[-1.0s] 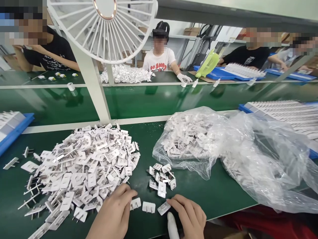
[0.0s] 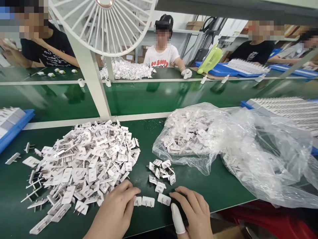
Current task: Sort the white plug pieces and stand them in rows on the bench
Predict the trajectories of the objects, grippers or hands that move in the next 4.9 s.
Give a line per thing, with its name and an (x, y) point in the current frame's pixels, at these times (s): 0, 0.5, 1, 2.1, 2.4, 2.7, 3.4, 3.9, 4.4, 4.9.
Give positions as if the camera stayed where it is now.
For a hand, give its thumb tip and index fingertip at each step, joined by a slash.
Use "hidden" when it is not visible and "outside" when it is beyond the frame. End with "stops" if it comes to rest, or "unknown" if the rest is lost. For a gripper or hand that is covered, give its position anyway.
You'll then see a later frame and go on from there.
white plug piece: (164, 199) (161, 205) stops
white plug piece: hidden hidden (170, 189) (174, 200) stops
white plug piece: hidden hidden hidden (173, 180) (173, 180) (173, 179) (184, 200) (186, 182) (184, 187) (172, 192)
left hand: (134, 192)/(142, 196) (134, 191)/(142, 194) (147, 177)/(150, 186) (144, 180)/(148, 185) (141, 182)/(141, 192) (142, 184)/(142, 194) (148, 187)/(148, 192) (148, 189)/(149, 191) (146, 188)/(147, 194) (145, 190)/(146, 198)
right hand: (177, 206)/(170, 195) (174, 201)/(168, 190) (178, 195)/(171, 192) (175, 206)/(172, 195) (186, 187)/(181, 182) (178, 180)/(176, 182) (194, 191)/(190, 190) (190, 191)/(187, 189) (190, 192)/(185, 185) (177, 195)/(174, 190)

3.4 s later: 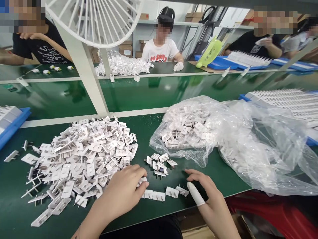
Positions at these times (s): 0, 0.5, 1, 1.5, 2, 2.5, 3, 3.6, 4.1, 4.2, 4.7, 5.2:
white plug piece: (182, 191) (185, 174) (182, 179) (170, 184) stops
left hand: (146, 179)/(147, 184) (146, 182)/(148, 184) (144, 180)/(146, 186) (143, 182)/(145, 189) (144, 182)/(146, 186) (150, 176)/(153, 181) (148, 172)/(148, 181) (136, 167)/(137, 176) (137, 166)/(137, 175) (136, 166)/(136, 176) (140, 175)/(140, 186) (152, 179)/(151, 186)
right hand: (191, 183)/(188, 181) (188, 182)/(185, 181) (188, 184)/(183, 177) (175, 187)/(172, 181) (175, 196)/(175, 192) (173, 205)/(171, 201) (176, 173)/(168, 169) (179, 185)/(163, 171) (172, 192)/(154, 182) (169, 193)/(151, 183) (171, 171)/(163, 167) (172, 170)/(164, 166)

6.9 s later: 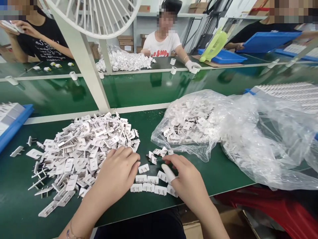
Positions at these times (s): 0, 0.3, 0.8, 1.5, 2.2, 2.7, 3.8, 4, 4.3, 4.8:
white plug piece: hidden hidden hidden (173, 156) (175, 158) (174, 156) (174, 167) hidden hidden hidden
left hand: (136, 161)/(137, 166) (143, 157)/(148, 157) (147, 153)/(145, 162) (150, 156)/(151, 159) (151, 156)/(151, 161) (154, 164)/(156, 158) (152, 149)/(155, 151) (158, 150)/(161, 148) (157, 147)/(159, 146) (154, 149)/(151, 150)
right hand: (168, 165)/(162, 161) (160, 160)/(157, 160) (173, 164)/(160, 161) (184, 164)/(173, 158) (187, 165)/(180, 163) (180, 160)/(177, 160) (177, 159)/(170, 154) (172, 154)/(161, 147) (172, 156)/(168, 155) (169, 154)/(168, 154)

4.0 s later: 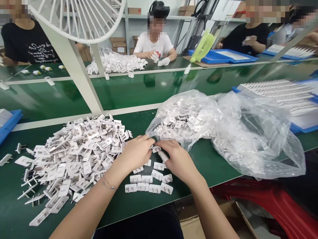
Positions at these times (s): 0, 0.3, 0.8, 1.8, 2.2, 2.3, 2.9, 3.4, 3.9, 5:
white plug piece: (149, 146) (149, 147) (148, 152) stops
white plug piece: (157, 149) (160, 153) stops
left hand: (151, 149)/(154, 147) (150, 145)/(153, 145) (147, 147)/(145, 149) (159, 147)/(152, 151) (138, 137)/(145, 139) (135, 138)/(143, 140) (96, 181)/(106, 177) (120, 196)/(127, 186) (127, 187)/(131, 173) (128, 178)/(128, 189)
right hand: (165, 152)/(155, 145) (165, 154)/(162, 153) (162, 152)/(161, 152) (190, 165)/(185, 159) (198, 194)/(198, 187) (191, 200)/(191, 192) (177, 202)/(181, 196) (175, 200)/(178, 196) (173, 197)/(175, 193) (173, 194)/(171, 191)

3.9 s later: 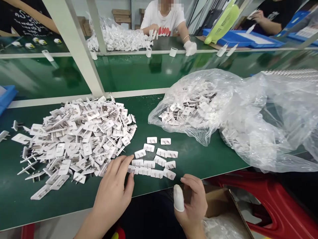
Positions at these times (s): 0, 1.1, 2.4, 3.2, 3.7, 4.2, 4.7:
white plug piece: (133, 170) (136, 172) (143, 172) (144, 173) (136, 170) hidden hidden
white plug piece: (169, 174) (170, 175) (157, 189) (160, 186) (149, 179) hidden hidden
left hand: (130, 171)/(134, 159) (132, 163)/(131, 174) (140, 175)/(141, 186) (139, 179)/(142, 189) (139, 178)/(142, 185) (77, 145)/(75, 137) (140, 172)/(144, 167)
right hand: (177, 184)/(180, 180) (178, 182)/(177, 178) (158, 192)/(156, 204) (167, 188)/(166, 205) (148, 179)/(153, 197) (175, 173)/(169, 183) (165, 177)/(162, 173)

